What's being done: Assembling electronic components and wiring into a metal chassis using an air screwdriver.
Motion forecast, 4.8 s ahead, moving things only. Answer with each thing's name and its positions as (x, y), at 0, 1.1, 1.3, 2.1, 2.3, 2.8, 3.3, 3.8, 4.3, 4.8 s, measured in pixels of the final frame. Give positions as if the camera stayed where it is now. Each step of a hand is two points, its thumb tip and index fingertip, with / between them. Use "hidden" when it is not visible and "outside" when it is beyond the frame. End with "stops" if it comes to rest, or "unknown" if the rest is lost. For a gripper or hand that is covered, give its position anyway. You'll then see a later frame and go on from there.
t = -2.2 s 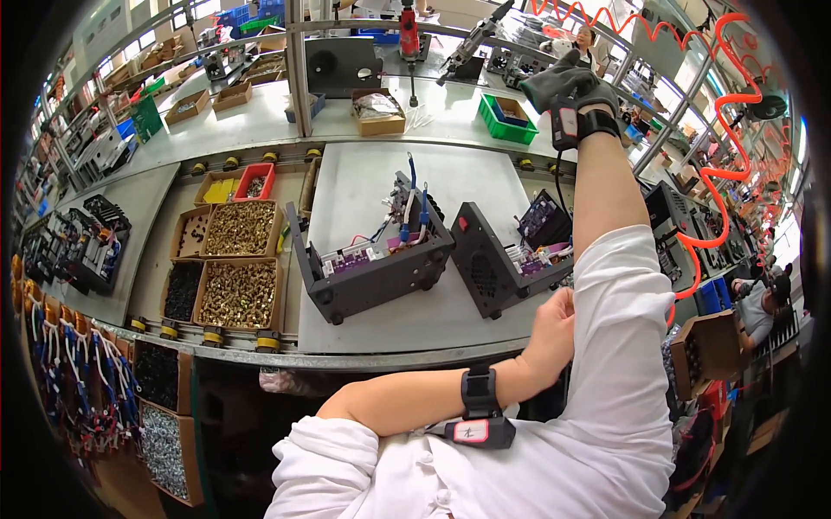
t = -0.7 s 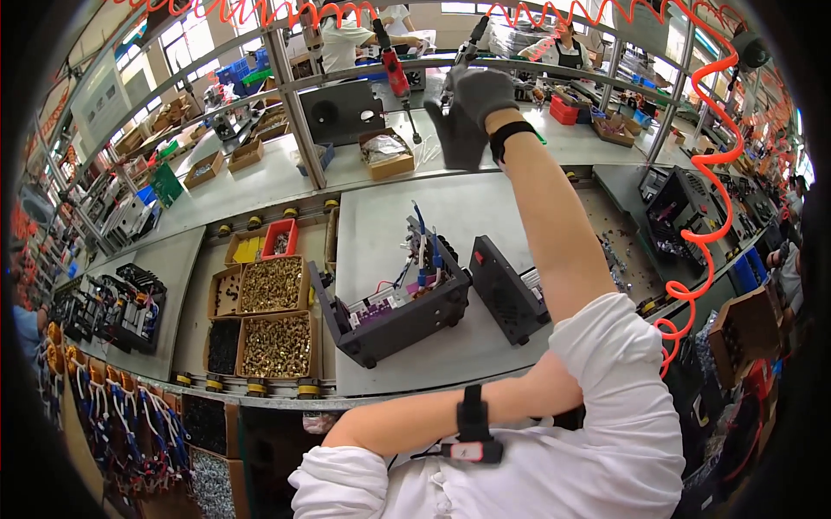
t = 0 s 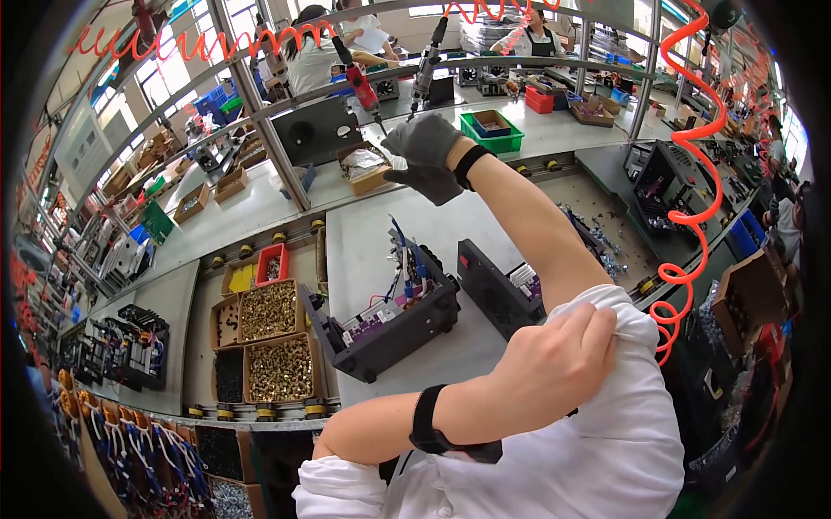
gray work glove with green cuff: (428, 182) (468, 210) (453, 253) (415, 250) (404, 256) (383, 287) (367, 258) (356, 256) hidden hidden
left hand: (604, 337)/(606, 321) (418, 281)/(418, 243) (427, 272)/(436, 260) (405, 276)/(396, 266) (384, 246)/(387, 256) (401, 278)/(420, 264) (339, 236)/(369, 192) (320, 210)/(365, 181) (450, 239)/(395, 171) (445, 245)/(432, 209)
right hand: (399, 148)/(401, 140) (494, 126)/(484, 149) (467, 184)/(461, 199) (451, 238)/(432, 248) (424, 304)/(421, 294) (409, 351)/(406, 338) (399, 322)/(392, 306) (404, 324)/(394, 310) (433, 313)/(419, 295) (407, 344)/(398, 332)

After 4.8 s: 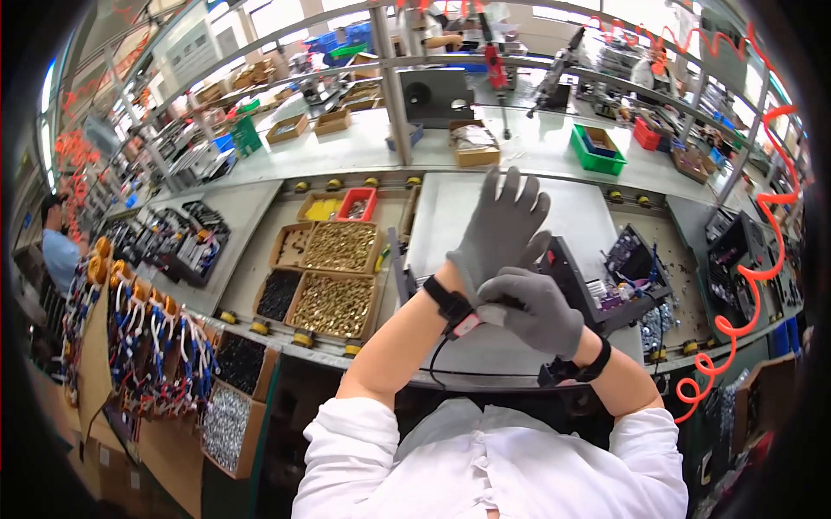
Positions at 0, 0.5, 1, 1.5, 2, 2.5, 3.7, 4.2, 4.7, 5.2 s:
silver air screwdriver: hidden hidden hidden (637, 406) (637, 406) (637, 406) (632, 432) (568, 369) (562, 363) (558, 364)
black metal chassis with circuit board: (608, 292) (597, 294) (583, 270) (592, 270) stops
left hand: (542, 234)/(542, 196) (453, 312)/(453, 283) (469, 290)/(462, 275) (471, 289)/(465, 272) (469, 289)/(463, 274) (470, 290)/(466, 273) (372, 289)/(373, 275) (253, 354)/(244, 347) (233, 361)/(230, 353) (207, 356)/(210, 350)
right hand: (485, 310)/(481, 296) (665, 279)/(664, 274) (618, 217)/(621, 214) (657, 94)/(670, 89) (620, 255)/(634, 280) (662, 161)/(632, 128) (630, 417)/(628, 411) (587, 378)/(576, 371) (588, 358)/(552, 357) (579, 361)/(545, 362)

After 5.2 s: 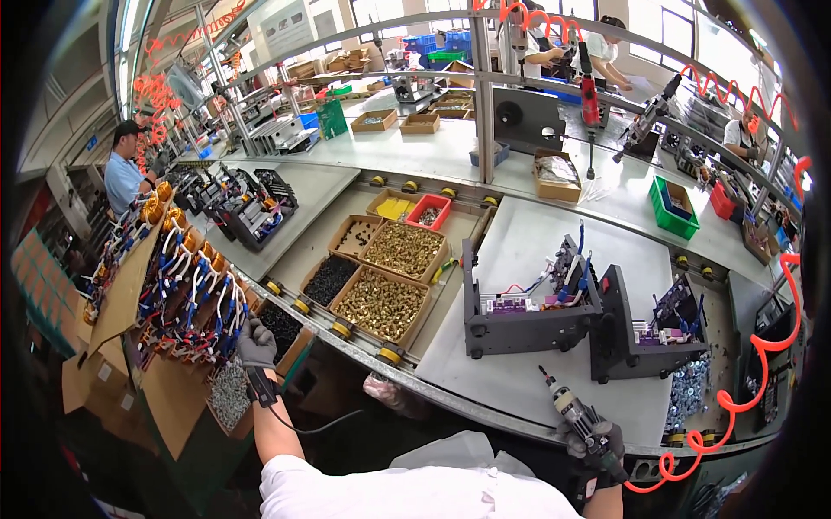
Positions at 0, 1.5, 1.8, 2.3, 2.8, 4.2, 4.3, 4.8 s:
silver air screwdriver: (580, 422) (549, 443) (552, 440) (572, 425) (551, 428) (537, 433) stops
left hand: (242, 317)/(247, 312) (482, 351)/(498, 362) (492, 349)/(502, 358) (517, 340)/(515, 361) (544, 302)/(498, 304) (486, 336)/(497, 345) (491, 338)/(503, 346) (488, 333)/(494, 351)
right hand: (601, 425)/(568, 416) (550, 458)/(526, 430) (549, 457)/(530, 428) (563, 445)/(563, 399) (543, 439)/(546, 398) (538, 451)/(518, 417) (538, 452)/(519, 417) (534, 447)/(525, 404)

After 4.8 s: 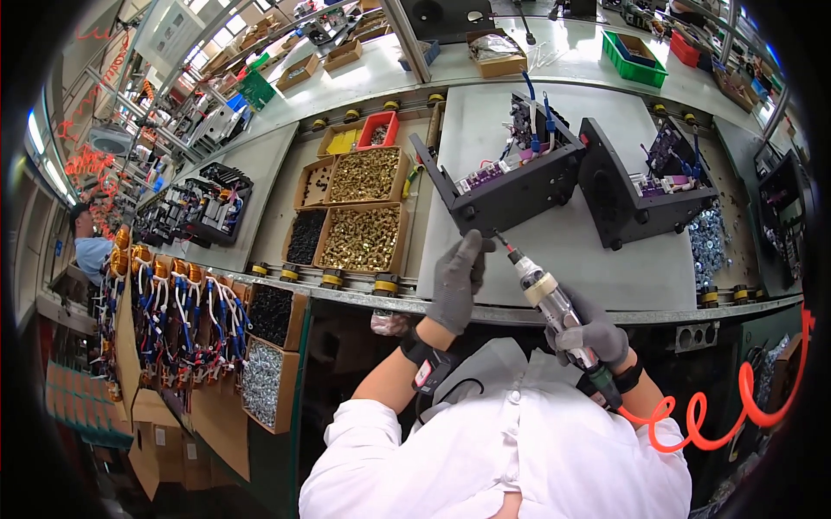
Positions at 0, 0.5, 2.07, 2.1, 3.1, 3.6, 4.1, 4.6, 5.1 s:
silver air screwdriver: (564, 322) (546, 313) (573, 322) (573, 322) (573, 325) (578, 306) (572, 295) (572, 306) (563, 329)
left hand: (471, 227)/(486, 246) (497, 155)/(461, 173) (476, 240)/(493, 249) (477, 239)/(493, 248) (495, 225)/(510, 238) (480, 242)/(494, 242) (457, 246)/(474, 243) (473, 238)/(489, 248) (484, 238)/(499, 254)
right hand: (563, 341)/(539, 294) (540, 324)/(524, 281) (583, 340)/(552, 306) (583, 340)/(551, 307) (573, 346)/(551, 306) (572, 311)/(560, 275) (564, 303)/(554, 270) (572, 314)/(551, 284) (563, 347)/(539, 309)

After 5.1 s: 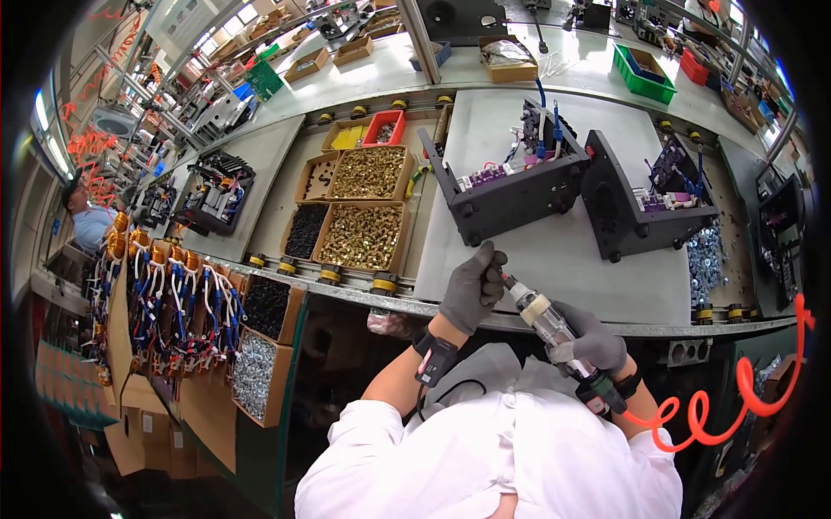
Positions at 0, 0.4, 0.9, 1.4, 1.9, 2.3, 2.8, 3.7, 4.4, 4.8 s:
silver air screwdriver: (560, 337) (550, 338) (537, 313) (541, 314) (578, 332) (600, 340) (642, 352) (673, 329) (678, 320) (654, 350)
left hand: (485, 243)/(499, 260) (478, 244)/(493, 261) (451, 183)/(462, 187) (425, 216)/(437, 211) (500, 232)/(516, 239) (536, 238)/(547, 246) (606, 238)/(612, 249) (622, 273)/(626, 273) (601, 250)/(606, 255) (612, 242)/(622, 256)
right hand: (559, 355)/(537, 316) (547, 355)/(528, 313) (530, 322)/(522, 283) (534, 325)/(523, 289) (582, 354)/(558, 317) (605, 365)/(577, 321) (648, 379)/(623, 327) (679, 331)/(663, 310) (687, 320)/(665, 303) (660, 369)/(632, 337)

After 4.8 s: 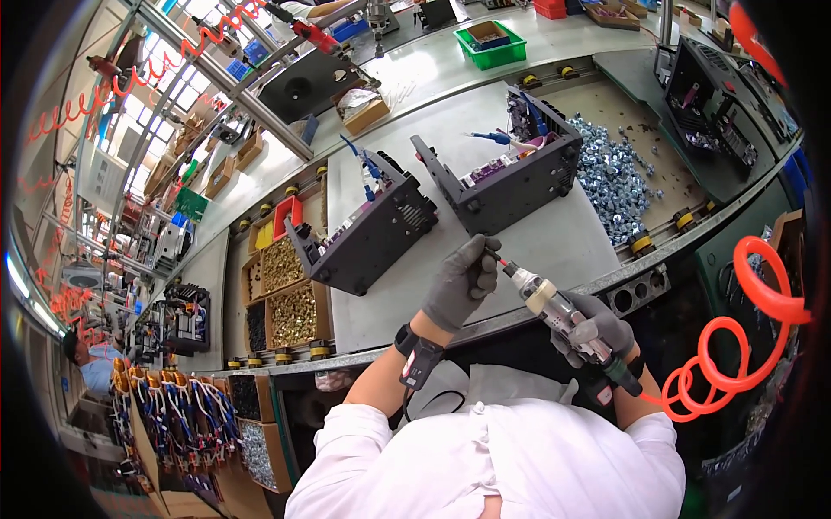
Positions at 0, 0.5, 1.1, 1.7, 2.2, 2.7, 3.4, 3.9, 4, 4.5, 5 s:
silver air screwdriver: (566, 320) (555, 326) (553, 323) (561, 318) (578, 292) (574, 281) (559, 328) (549, 303) (548, 302) (551, 310) (549, 327)
left hand: (473, 238)/(493, 244) (477, 238)/(490, 251) (470, 237)/(487, 245) (489, 250)/(503, 247) (466, 258)/(480, 263) (471, 258)/(484, 257) (481, 241)/(491, 253) (461, 254)/(475, 251) (456, 255)/(474, 256) (450, 248)/(463, 247) (469, 232)/(484, 247)
right hand: (576, 340)/(541, 316) (555, 349)/(533, 305) (554, 336)/(530, 311) (562, 327)/(543, 302) (572, 288)/(561, 265) (570, 278)/(558, 263) (557, 338)/(533, 314) (544, 305)/(534, 278) (541, 303)/(532, 277) (547, 314)/(529, 292) (543, 341)/(524, 306)

